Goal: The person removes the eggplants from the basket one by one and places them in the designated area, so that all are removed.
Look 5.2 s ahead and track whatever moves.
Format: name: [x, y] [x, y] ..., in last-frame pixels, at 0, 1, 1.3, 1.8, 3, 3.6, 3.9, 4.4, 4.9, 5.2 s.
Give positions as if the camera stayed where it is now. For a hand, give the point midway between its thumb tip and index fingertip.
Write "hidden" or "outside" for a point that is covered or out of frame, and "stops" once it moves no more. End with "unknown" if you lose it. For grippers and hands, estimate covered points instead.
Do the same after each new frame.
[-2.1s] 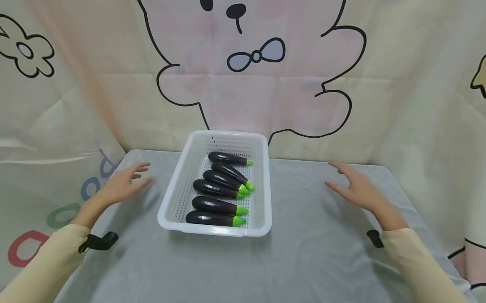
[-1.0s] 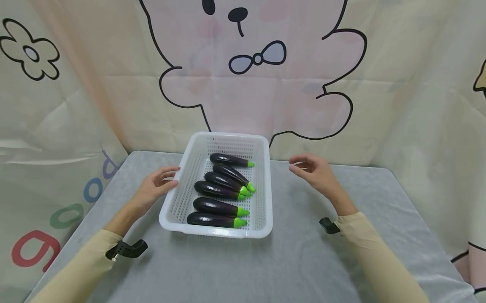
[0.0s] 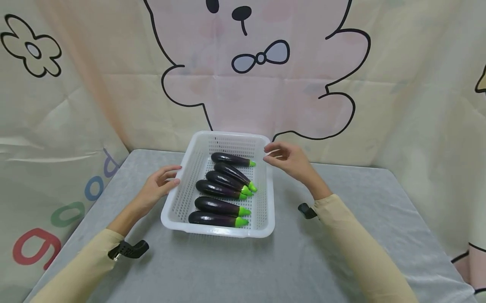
dark purple eggplant: [232, 159] [232, 159] [232, 159] [232, 159] [232, 159] [229, 160] [229, 160] [229, 160] [223, 153] [216, 145]
right hand: [269, 155] [251, 141] [241, 133] [232, 139] [228, 150] [230, 155] [230, 158] [229, 160] [223, 151] [218, 142]

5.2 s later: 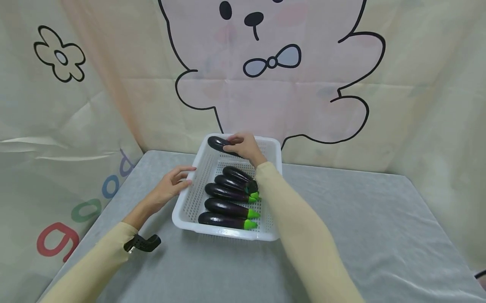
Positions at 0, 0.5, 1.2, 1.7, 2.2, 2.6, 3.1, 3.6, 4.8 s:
dark purple eggplant: [227, 147] [232, 131] [265, 130] [293, 139] [314, 157] [318, 166] [317, 173] [313, 174] [306, 177]
right hand: [228, 144] [234, 128] [268, 127] [297, 135] [318, 152] [322, 162] [321, 168] [317, 169] [309, 173]

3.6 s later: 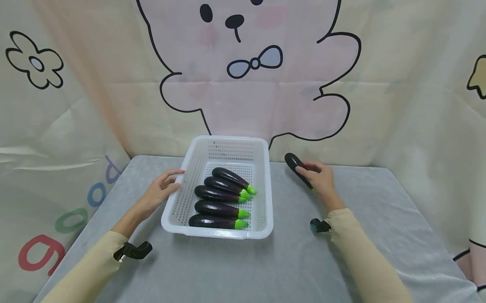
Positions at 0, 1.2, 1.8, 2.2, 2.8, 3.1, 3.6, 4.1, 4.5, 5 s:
dark purple eggplant: [300, 171] [294, 174] [290, 174] [288, 174] stops
right hand: [304, 166] [296, 170] [292, 170] [291, 167] [296, 162] [305, 153] [309, 152] [306, 156] [289, 149] [265, 140]

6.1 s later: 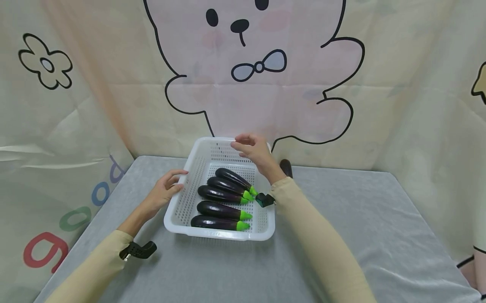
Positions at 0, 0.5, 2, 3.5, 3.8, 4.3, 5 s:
dark purple eggplant: [235, 178] [235, 178] [233, 178] [229, 161] [231, 155] [240, 149] [254, 150]
right hand: [237, 142] [227, 154] [226, 169] [221, 145] [223, 139] [235, 130] [255, 130]

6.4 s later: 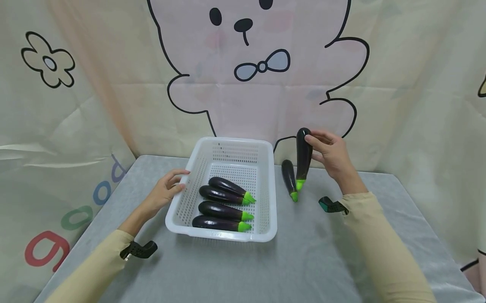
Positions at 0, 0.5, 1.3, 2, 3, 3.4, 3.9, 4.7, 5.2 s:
dark purple eggplant: [304, 156] [320, 164] [322, 182] [319, 181] [309, 179] [306, 177] [301, 178] stops
right hand: [311, 135] [328, 145] [328, 163] [324, 162] [314, 162] [311, 161] [312, 162] [315, 159] [306, 149]

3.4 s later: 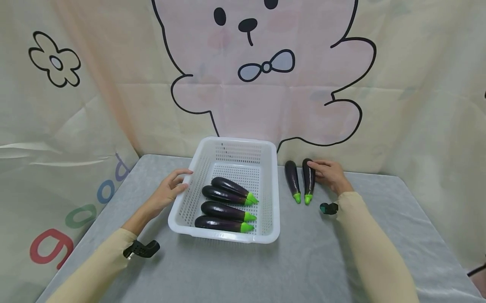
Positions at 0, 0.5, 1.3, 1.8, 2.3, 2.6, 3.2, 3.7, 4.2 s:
right hand: [315, 162] [316, 164] [319, 160] [309, 150] [287, 142] [274, 141] [244, 140] [224, 150] [220, 165]

